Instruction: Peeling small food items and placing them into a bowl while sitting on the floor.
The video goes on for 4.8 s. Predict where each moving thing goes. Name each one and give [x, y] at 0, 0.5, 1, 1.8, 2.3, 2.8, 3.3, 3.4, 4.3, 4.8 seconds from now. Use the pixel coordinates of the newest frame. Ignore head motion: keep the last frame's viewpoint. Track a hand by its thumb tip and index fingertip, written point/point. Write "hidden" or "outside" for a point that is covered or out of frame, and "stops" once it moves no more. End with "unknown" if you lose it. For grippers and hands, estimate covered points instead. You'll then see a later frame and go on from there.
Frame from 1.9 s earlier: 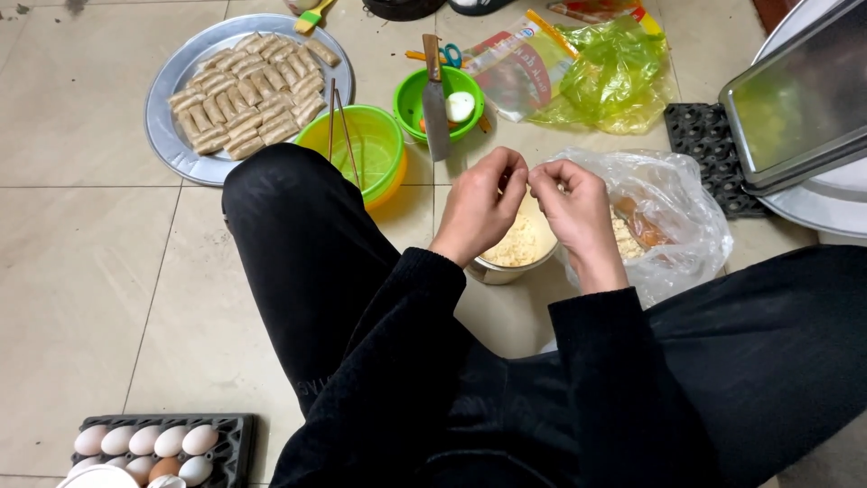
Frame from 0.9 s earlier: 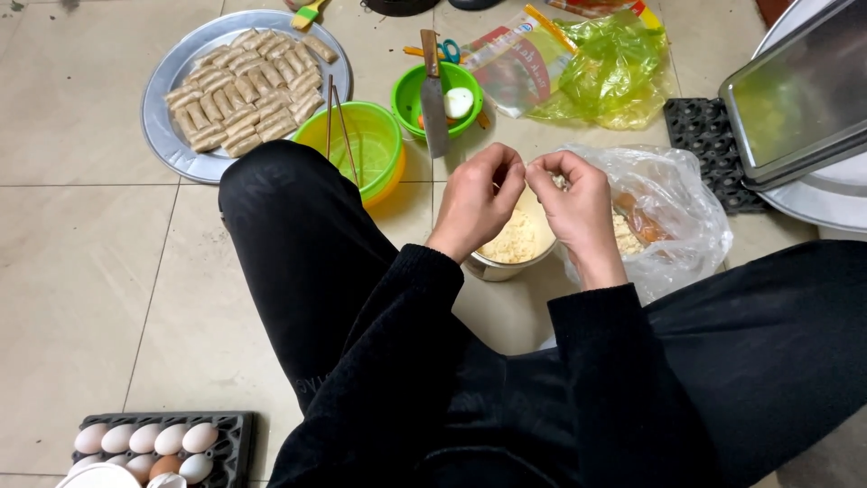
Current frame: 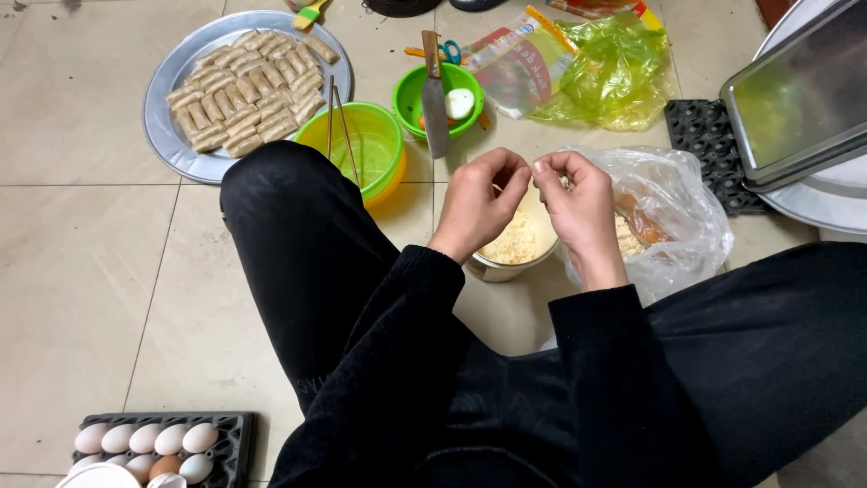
small pale food piece: [536, 168] [559, 160] [540, 164] [531, 173] [546, 170] [535, 178] [532, 176] stops
left hand: [525, 174]/[523, 179] [518, 166]/[517, 173] [518, 172]/[518, 163] [521, 168]/[522, 170] [508, 155]/[513, 154] [529, 178]/[526, 167] [522, 175]/[523, 176] [521, 173]/[521, 177] stops
right hand: [541, 167]/[537, 167] [562, 157]/[551, 165] [545, 167]/[554, 159] [539, 180]/[533, 161] [557, 172]/[550, 156] [547, 178]/[539, 154] [537, 185]/[535, 155] [538, 185]/[536, 156] [543, 179]/[538, 160] [535, 174]/[527, 179]

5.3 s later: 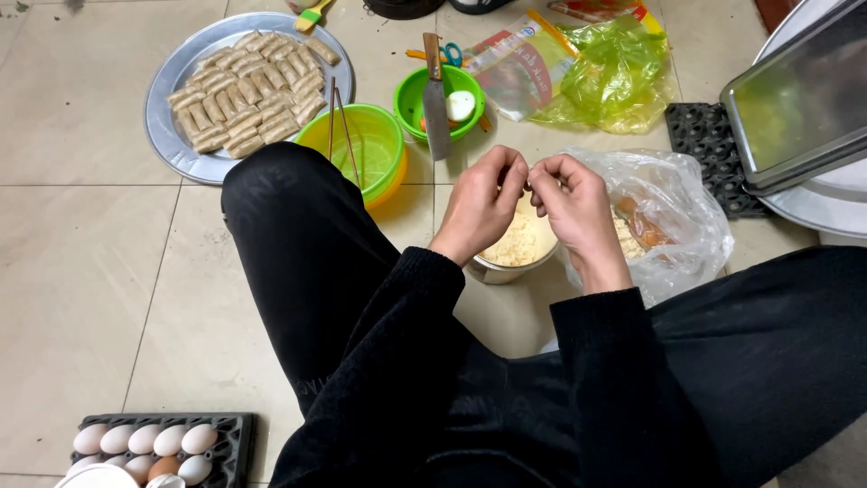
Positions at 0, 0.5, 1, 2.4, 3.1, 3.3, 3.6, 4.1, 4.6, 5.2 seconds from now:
small pale food piece: [528, 176] [533, 174] [529, 172] [547, 193] [536, 182] [531, 179] [539, 176] [541, 177] [538, 177] [531, 172]
left hand: [518, 166]/[522, 177] [519, 166]/[523, 175] [522, 170]/[522, 175] [543, 206]/[540, 183] [520, 172]/[520, 173] [522, 174]/[520, 176] [518, 168]/[518, 171] [518, 170]/[520, 173] [521, 172]/[522, 176] [518, 165]/[521, 172]
right hand: [536, 176]/[531, 181] [540, 173]/[536, 174] [537, 176]/[533, 179] [590, 148]/[548, 153] [543, 178]/[539, 164] [540, 172]/[533, 168] [546, 174]/[545, 163] [545, 179]/[546, 160] [544, 178]/[548, 156] [544, 167]/[535, 173]

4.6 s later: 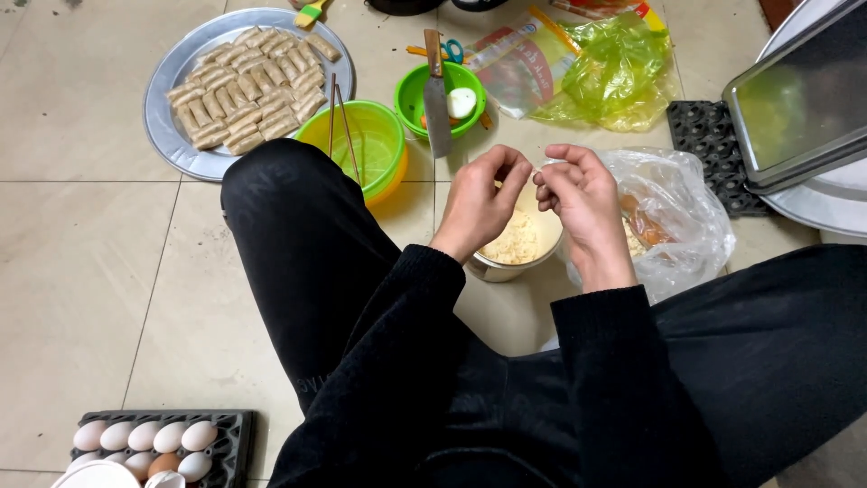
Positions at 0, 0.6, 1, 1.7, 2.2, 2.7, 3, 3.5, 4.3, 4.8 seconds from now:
small pale food piece: [539, 174] [533, 168] [555, 165] [538, 167] [537, 167] [547, 168] [556, 186] [548, 187] [536, 174] [525, 175]
left hand: [522, 168]/[523, 173] [519, 161]/[522, 168] [509, 154]/[513, 160] [528, 175]/[529, 177] [526, 174]/[523, 178] [515, 161]/[513, 170] [519, 168]/[517, 173] [531, 178]/[527, 172] [519, 170]/[521, 170] [514, 166]/[517, 168]
right hand: [545, 174]/[549, 152] [545, 163]/[536, 169] [557, 164]/[551, 168] [545, 164]/[539, 166] [544, 162]/[535, 166] [551, 161]/[546, 167] [571, 147]/[548, 158] [584, 146]/[546, 158] [544, 176]/[538, 166] [530, 172]/[528, 173]

